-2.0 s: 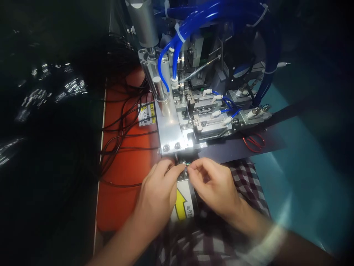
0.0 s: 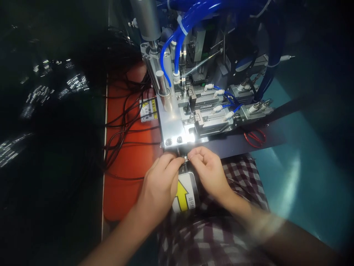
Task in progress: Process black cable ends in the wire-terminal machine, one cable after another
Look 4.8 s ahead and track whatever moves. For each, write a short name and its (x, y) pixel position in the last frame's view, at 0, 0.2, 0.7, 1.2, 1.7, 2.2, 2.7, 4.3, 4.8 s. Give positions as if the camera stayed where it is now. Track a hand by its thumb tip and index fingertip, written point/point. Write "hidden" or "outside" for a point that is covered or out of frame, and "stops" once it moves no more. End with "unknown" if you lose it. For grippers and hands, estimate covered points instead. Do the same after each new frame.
black cable: (123, 178) (124, 178) (122, 178) (121, 175) (117, 174) (119, 174) (113, 174) (131, 156) (131, 156)
left hand: (175, 167)/(185, 162) (175, 167)/(185, 163) (172, 169)/(183, 161) (170, 169)/(182, 161) (171, 168)/(181, 163) (173, 169)/(181, 163) (127, 181)/(138, 177) (119, 179)/(122, 164) (4, 250)/(41, 208)
right hand: (189, 154)/(191, 160) (188, 153)/(192, 161) (190, 153)/(196, 166) (191, 154)/(194, 164) (191, 154)/(195, 164) (190, 155)/(196, 165) (191, 158)/(196, 167) (215, 214)/(221, 217) unknown

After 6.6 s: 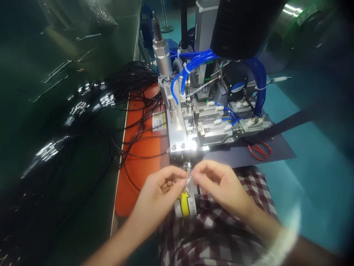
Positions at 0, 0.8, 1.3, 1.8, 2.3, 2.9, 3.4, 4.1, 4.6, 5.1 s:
left hand: (189, 181)/(190, 182) (191, 186)/(188, 187) (188, 182)/(186, 183) (189, 185)/(187, 185) (189, 184)/(189, 182) (193, 177)/(191, 180) (186, 178)/(182, 188) (187, 179)/(183, 188) stops
right hand: (193, 174)/(194, 179) (198, 168)/(192, 168) (199, 183)/(189, 181) (197, 182)/(189, 179) (191, 180)/(194, 187) (194, 177)/(197, 182) (189, 181)/(191, 187) (188, 178)/(193, 184) (189, 181)/(193, 186) (190, 183)/(192, 187)

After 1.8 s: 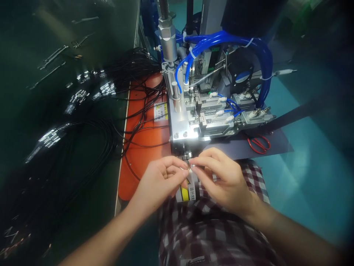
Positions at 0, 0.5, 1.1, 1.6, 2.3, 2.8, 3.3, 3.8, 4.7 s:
left hand: (190, 171)/(187, 172) (190, 170)/(190, 169) (194, 164)/(192, 167) (187, 165)/(183, 175) (188, 166)/(184, 174) (188, 166)/(184, 174) (190, 167)/(185, 174) (195, 181)/(186, 185) (187, 164)/(183, 170)
right hand: (198, 169)/(190, 165) (192, 167)/(194, 173) (194, 164)/(197, 169) (190, 168)/(192, 173) (189, 165)/(194, 170) (190, 167)/(193, 173) (191, 169)/(193, 173) (188, 171)/(190, 176) (189, 163)/(191, 167)

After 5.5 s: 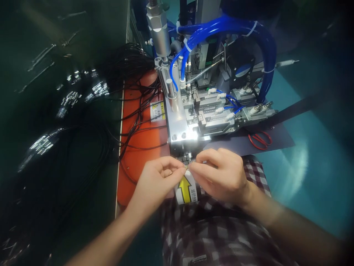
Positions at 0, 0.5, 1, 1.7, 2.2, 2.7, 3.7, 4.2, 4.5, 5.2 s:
black cable: (125, 171) (126, 172) (125, 171) (125, 173) (125, 173) (129, 171) (137, 167) stops
left hand: (187, 169)/(185, 174) (189, 169)/(186, 173) (188, 168)/(185, 175) (190, 170)/(186, 176) (188, 168)/(185, 174) (185, 161)/(188, 162) (178, 161)/(188, 155) (179, 161)/(187, 157) (181, 159)/(187, 159) (179, 160)/(187, 157)
right hand: (194, 167)/(194, 172) (194, 168)/(195, 174) (191, 165)/(190, 169) (187, 166)/(189, 170) (191, 166)/(192, 171) (194, 157)/(197, 162) (193, 153)/(196, 157) stops

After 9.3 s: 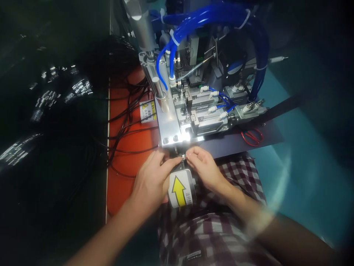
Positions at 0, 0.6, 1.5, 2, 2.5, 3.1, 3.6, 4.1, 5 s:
black cable: (122, 174) (124, 165) (140, 140) (140, 143) stops
black cable: hidden hidden hidden hidden (128, 191) (85, 226) (102, 201) (104, 199) (102, 202)
left hand: (170, 166)/(180, 159) (136, 176)/(148, 171) (128, 162)/(144, 148) (79, 203)/(89, 193) (108, 197)/(123, 182) (175, 210)/(188, 204) (188, 176)/(183, 173) (192, 194)/(188, 194) (185, 177)/(180, 179)
right hand: (186, 152)/(191, 160) (187, 153)/(192, 161) (214, 180)/(214, 187) unknown

